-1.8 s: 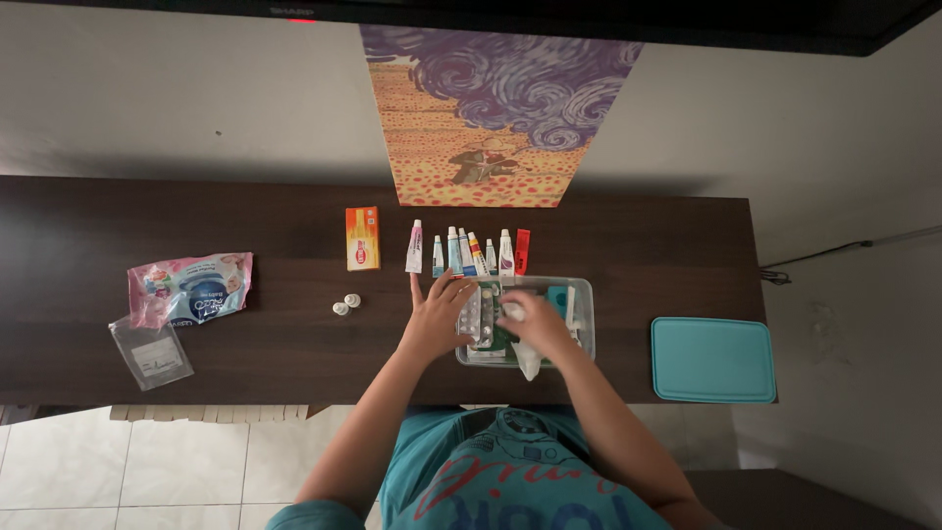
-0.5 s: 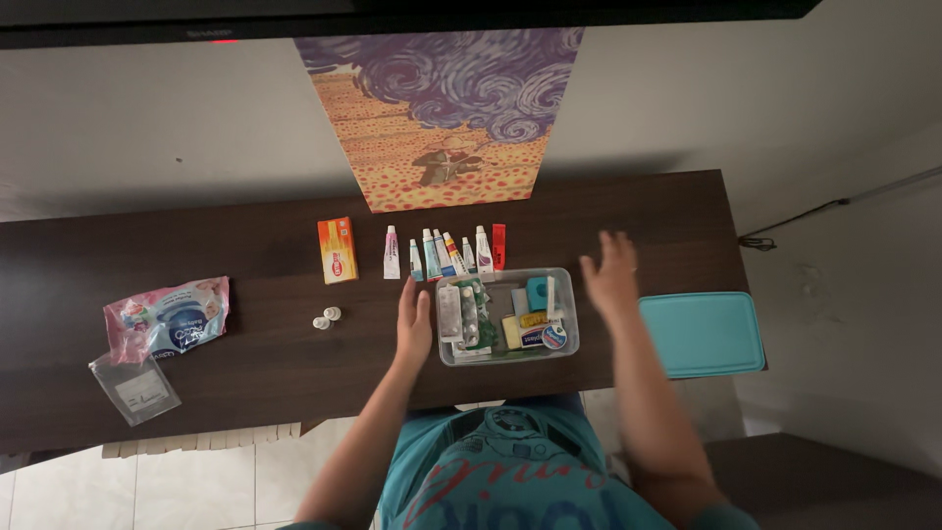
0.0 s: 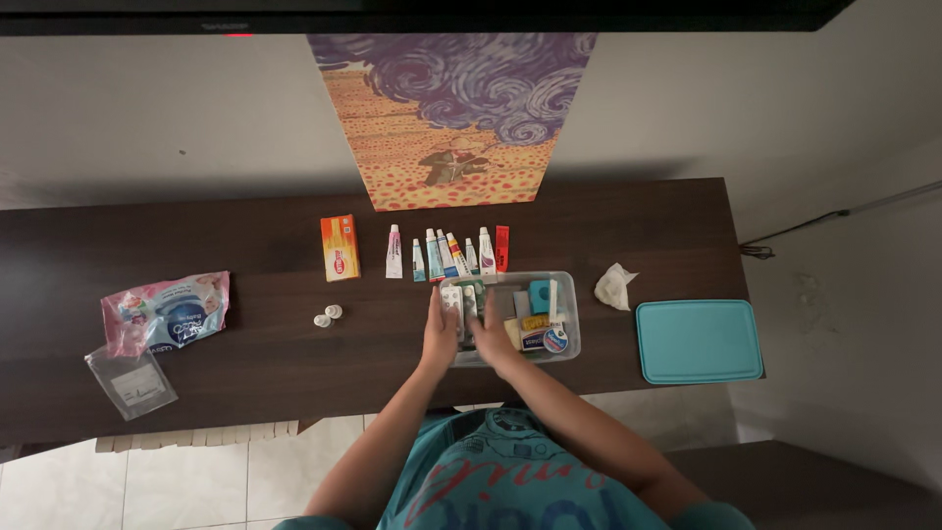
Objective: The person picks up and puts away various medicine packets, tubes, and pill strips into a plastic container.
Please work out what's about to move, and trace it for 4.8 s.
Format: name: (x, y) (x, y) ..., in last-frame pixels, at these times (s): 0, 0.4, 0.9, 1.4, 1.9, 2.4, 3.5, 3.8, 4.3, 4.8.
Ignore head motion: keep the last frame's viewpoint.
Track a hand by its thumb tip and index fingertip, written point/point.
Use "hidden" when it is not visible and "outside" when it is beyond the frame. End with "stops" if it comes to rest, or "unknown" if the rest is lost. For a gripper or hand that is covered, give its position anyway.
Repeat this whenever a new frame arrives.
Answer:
crumpled white wet wipe: (614, 286) (614, 286) (614, 286) (614, 286) (607, 291) (638, 301) (504, 275) (508, 274) (554, 281) (568, 327)
red ointment tube: (502, 249) (502, 249) (502, 249) (502, 249) (502, 249) hidden (483, 261) (492, 270) (505, 305) (541, 305)
left hand: (453, 309)/(436, 288) (449, 307)/(433, 288) (447, 306)/(434, 291) (415, 293)/(407, 282) (509, 252)/(499, 246) (510, 235)/(503, 225) (491, 267)/(491, 262) (501, 269)/(503, 274) (496, 313)/(490, 301) (397, 226)/(379, 231)
right hand: (467, 314)/(492, 287) (473, 318)/(493, 290) (478, 317)/(497, 292) (537, 274)/(531, 264) (602, 285)/(603, 280) (640, 285)/(641, 277) (513, 283)/(518, 268) (503, 283)/(510, 276) (566, 261)/(549, 248) (552, 310)/(553, 302)

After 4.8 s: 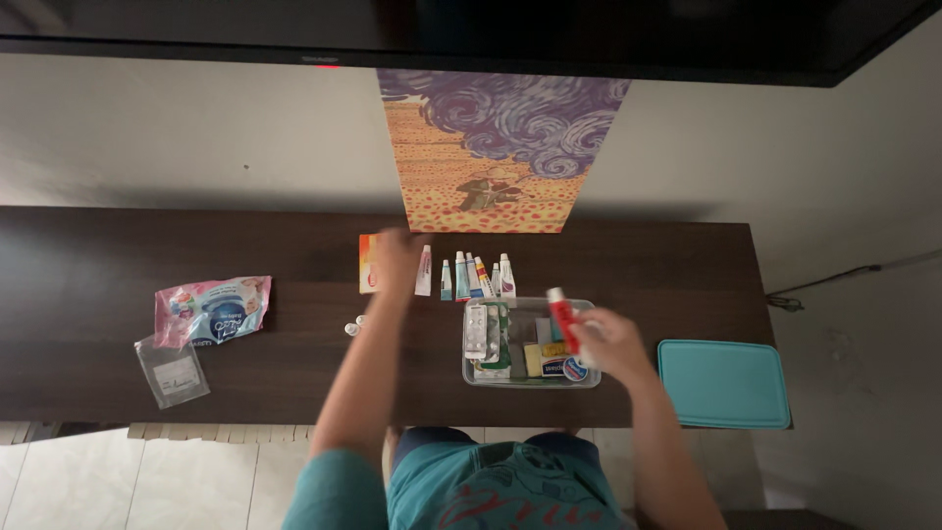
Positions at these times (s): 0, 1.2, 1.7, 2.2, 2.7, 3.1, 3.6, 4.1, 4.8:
crumpled white wet wipe: (587, 346) (572, 356) hidden hidden hidden hidden hidden (544, 354) (551, 294)
red ointment tube: (564, 321) (591, 308) (547, 312) (542, 316) (547, 321) (550, 324) (567, 319) (547, 310) (552, 298)
orange and yellow medicine packet: (368, 264) (541, 311) (523, 334) (523, 335) (523, 334) (522, 318) (524, 318) (528, 324) (538, 336)
bunch of silver and green pill strips: (486, 333) (486, 333) (500, 307) (505, 306) (516, 301) stops
left hand: (428, 237)/(411, 240) (562, 341)/(525, 278) (506, 344)/(491, 301) (506, 345)/(490, 303) (506, 344)/(492, 304) (526, 371)/(529, 351) (532, 372)/(534, 357) (525, 296)/(547, 306) (514, 282)/(531, 262)
right hand: (573, 328)/(573, 321) (551, 319)/(552, 328) (531, 323)/(543, 342) (525, 334)/(543, 339) (543, 337)/(547, 340) (545, 340)/(553, 340) (549, 338)/(549, 334) (526, 334)/(528, 324) (548, 302)/(546, 278)

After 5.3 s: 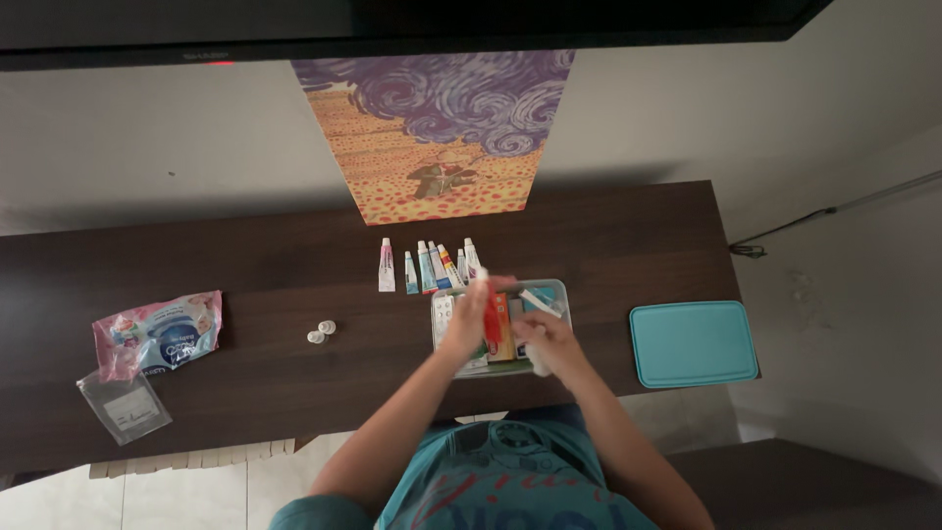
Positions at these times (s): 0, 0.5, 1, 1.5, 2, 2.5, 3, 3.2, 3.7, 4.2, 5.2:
crumpled white wet wipe: (536, 353) (526, 356) (539, 333) (555, 305) (509, 297) (547, 288) (551, 307) (552, 315) (556, 332) (606, 323) (567, 316)
white tube with purple logo: (471, 256) (471, 256) (480, 275) (497, 251) (485, 264) (490, 281) (483, 288) (508, 288) (530, 286) (584, 273) (602, 293)
white and pink tube: (386, 265) (386, 265) (386, 265) (386, 265) (386, 265) (386, 265) (386, 265) (386, 265) (390, 259) (394, 253) (527, 289)
left hand: (479, 285)/(505, 287) (435, 273)/(434, 264) (488, 249)/(468, 242) (493, 225)/(491, 230) (470, 248)/(480, 253) (474, 254)/(502, 263) (461, 260)/(490, 257) (492, 263)/(525, 267) (413, 237)/(408, 234) (403, 259)/(403, 254) (509, 270)/(544, 263)
right hand: (518, 325)/(512, 324) (501, 339)/(512, 343) (505, 338)/(513, 336) (558, 284)/(551, 282) (501, 308)/(495, 281) (553, 286)/(551, 266) (539, 326)/(524, 330) (524, 304)/(520, 291) (533, 301)/(532, 294) (585, 287)/(586, 282) (561, 303)/(549, 296)

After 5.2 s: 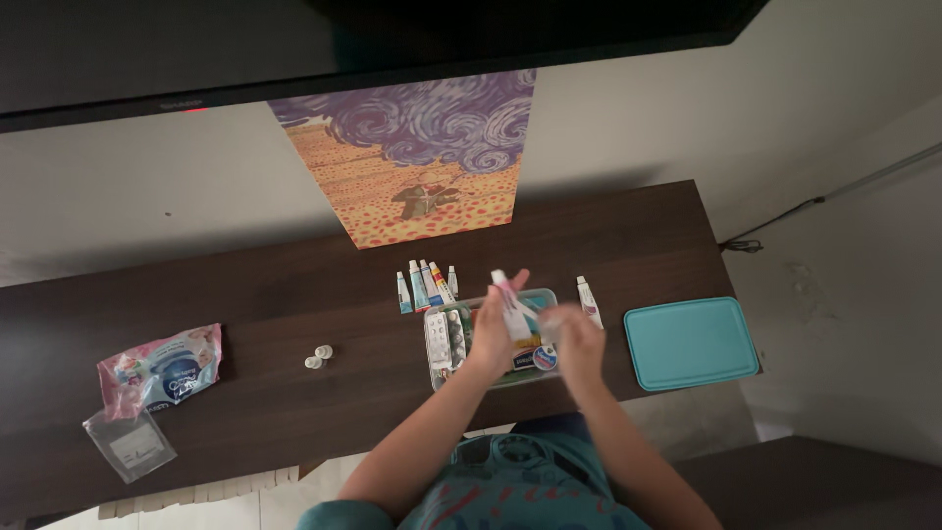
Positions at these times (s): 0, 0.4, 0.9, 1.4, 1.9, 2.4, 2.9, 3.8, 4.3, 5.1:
crumpled white wet wipe: (552, 328) (560, 310) (570, 289) (579, 268) (491, 328) (512, 322) (517, 345) (499, 344) (518, 331) (467, 296)
white and pink tube: (509, 305) (542, 291) (617, 294) (615, 297) stops
small white tube with green end: (452, 281) (452, 281) (471, 273) (492, 264) (483, 294) (482, 282) (502, 317) (490, 318) hidden hidden
left hand: (491, 287)/(526, 277) (516, 276)/(514, 269) (458, 268)/(457, 268) (500, 258)/(500, 257) (470, 277)/(492, 276) (466, 262)/(489, 254) (459, 283)/(465, 269) (398, 278)/(400, 270) (408, 288)/(390, 284) (469, 289)/(485, 266)
right hand: (545, 316)/(533, 309) (556, 311)/(554, 315) (612, 305)/(625, 311) (587, 280)/(596, 264) (498, 334)/(487, 323) (527, 313)/(514, 302) (506, 326)/(508, 331) (485, 326)/(495, 332) (509, 323)/(519, 322) (477, 322)/(460, 295)

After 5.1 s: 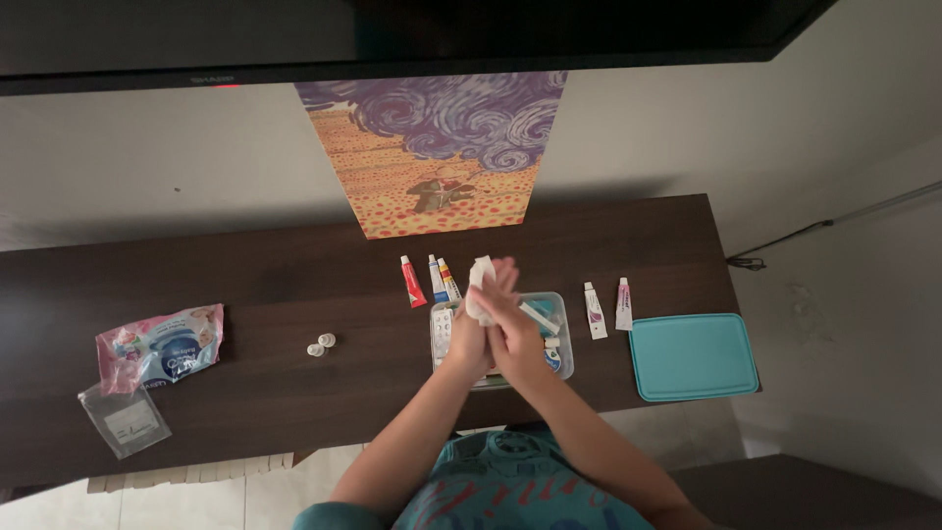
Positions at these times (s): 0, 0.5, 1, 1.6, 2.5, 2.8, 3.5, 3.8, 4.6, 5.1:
crumpled white wet wipe: (481, 290) (502, 287) (489, 297) (519, 336) (498, 358) (500, 354) (504, 321) (531, 310) (532, 328) (635, 342)
small white tube with teal end: hidden hidden hidden (465, 285) (486, 326) hidden hidden hidden hidden hidden
light blue and red tube: (412, 283) (412, 283) (412, 283) (412, 283) (407, 268) (402, 268) (488, 294) (474, 282) (596, 344) (617, 329)
left hand: (482, 284)/(498, 262) (475, 287)/(490, 282) (461, 275)/(476, 276) (449, 260)/(472, 263) (427, 273)/(398, 271) (411, 273)/(397, 277) (489, 308)/(500, 299) (463, 278)/(489, 276) (497, 286)/(510, 296) (460, 268)/(470, 269)
right hand: (489, 318)/(475, 289) (514, 322)/(506, 300) (498, 341)/(486, 319) (512, 330)/(511, 322) (489, 346)/(501, 350) (495, 343)/(496, 335) (501, 329)/(493, 302) (535, 317)/(529, 300) (531, 323)/(529, 318) (615, 342)/(642, 331)

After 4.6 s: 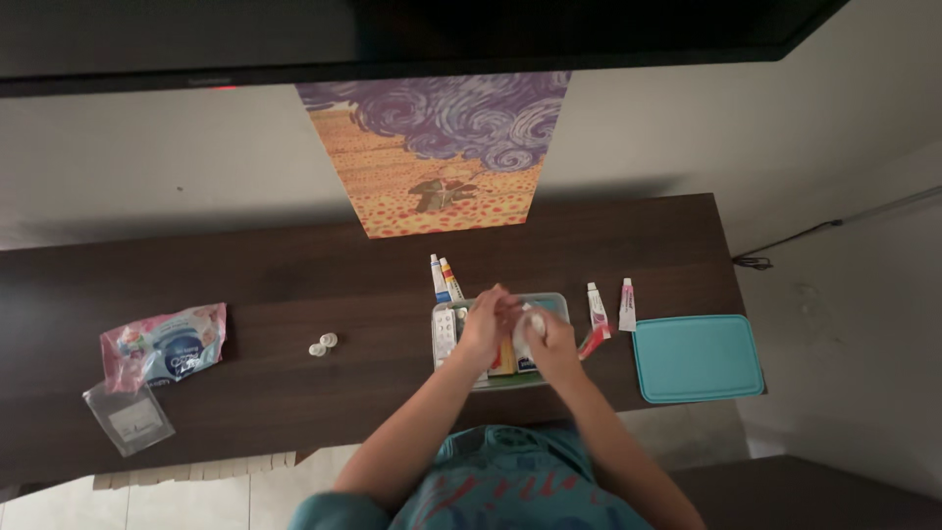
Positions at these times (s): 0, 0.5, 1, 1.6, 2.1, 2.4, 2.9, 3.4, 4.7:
crumpled white wet wipe: (528, 327) (633, 340) (618, 320) (544, 317) (580, 327) (585, 322) (604, 329) (621, 328) hidden
light blue and red tube: (593, 343) (615, 327) (586, 301) (521, 346) (527, 331) (549, 316) (530, 300) (522, 299) (535, 351)
left hand: (493, 286)/(506, 295) (456, 267)/(466, 268) (507, 282)/(525, 276) (507, 292)/(545, 328) (495, 278)/(534, 260) (521, 317)/(539, 284) (484, 281)/(496, 301) (471, 271)/(486, 299) (492, 333)/(489, 309)
right hand: (527, 322)/(526, 317) (613, 341)/(641, 330) (586, 331)/(596, 316) (544, 323)/(540, 304) (576, 314)/(559, 304) (580, 297)/(569, 306) (619, 317)/(594, 317) (640, 297)/(620, 339) (537, 353)/(540, 355)

